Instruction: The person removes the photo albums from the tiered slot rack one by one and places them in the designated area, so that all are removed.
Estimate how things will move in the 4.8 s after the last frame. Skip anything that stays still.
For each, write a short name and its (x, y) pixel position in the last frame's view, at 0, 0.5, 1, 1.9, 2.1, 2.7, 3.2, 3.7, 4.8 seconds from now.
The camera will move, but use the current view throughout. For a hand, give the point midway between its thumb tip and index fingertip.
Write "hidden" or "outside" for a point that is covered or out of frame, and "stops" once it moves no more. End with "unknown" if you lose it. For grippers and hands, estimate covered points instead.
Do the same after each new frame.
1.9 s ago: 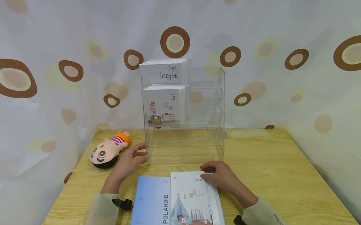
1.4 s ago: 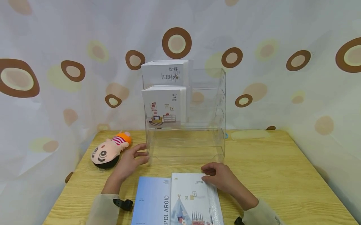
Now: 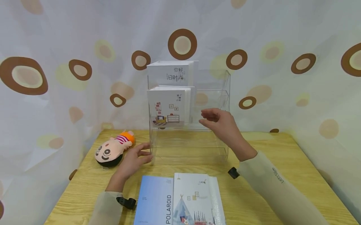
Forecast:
white album with living room illustration: (170, 108) (170, 108) (170, 108) (171, 108) (171, 108) (170, 108) (171, 107) (173, 105) (177, 104)
right hand: (204, 116) (197, 99) (192, 94) (186, 92) (186, 91) (185, 91) (186, 90) (189, 88) (194, 87)

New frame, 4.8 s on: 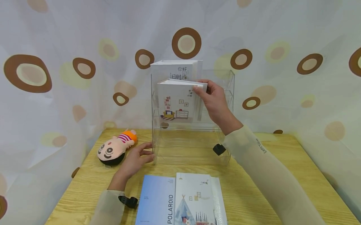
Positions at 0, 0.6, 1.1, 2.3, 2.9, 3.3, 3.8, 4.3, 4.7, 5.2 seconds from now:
white album with living room illustration: (180, 103) (184, 103) (189, 109) (214, 136) (223, 151) (233, 159) (237, 168) (242, 178) (244, 184) (244, 193)
right hand: (198, 87) (201, 85) (207, 91) (231, 118) (240, 132) (250, 139) (254, 146) (257, 153) (258, 158) (254, 162)

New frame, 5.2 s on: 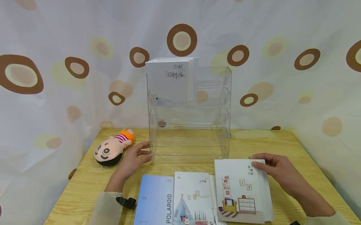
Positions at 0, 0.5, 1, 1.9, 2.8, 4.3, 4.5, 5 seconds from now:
white album with living room illustration: (243, 191) (244, 195) (243, 198) (240, 205) stops
right hand: (252, 160) (250, 163) (247, 167) (245, 172) (244, 173) (236, 157) (233, 152) (227, 139)

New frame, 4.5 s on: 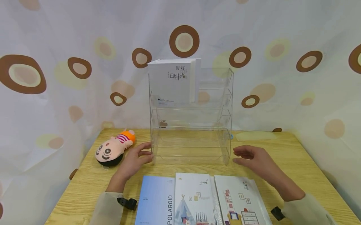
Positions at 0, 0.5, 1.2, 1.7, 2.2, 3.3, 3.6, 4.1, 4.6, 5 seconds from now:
right hand: (235, 154) (228, 140) (219, 112) (210, 98) (206, 86) (195, 68) (193, 65) stops

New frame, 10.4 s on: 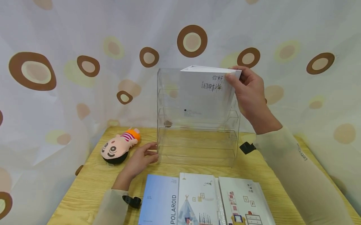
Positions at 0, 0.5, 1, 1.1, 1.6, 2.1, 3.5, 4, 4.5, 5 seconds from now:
white album with Chinese lettering: (208, 95) (214, 121) (226, 140) (230, 144) (249, 157) (265, 170) hidden hidden hidden (295, 212)
right hand: (229, 75) (236, 101) (250, 122) (253, 126) (274, 139) (292, 150) unknown

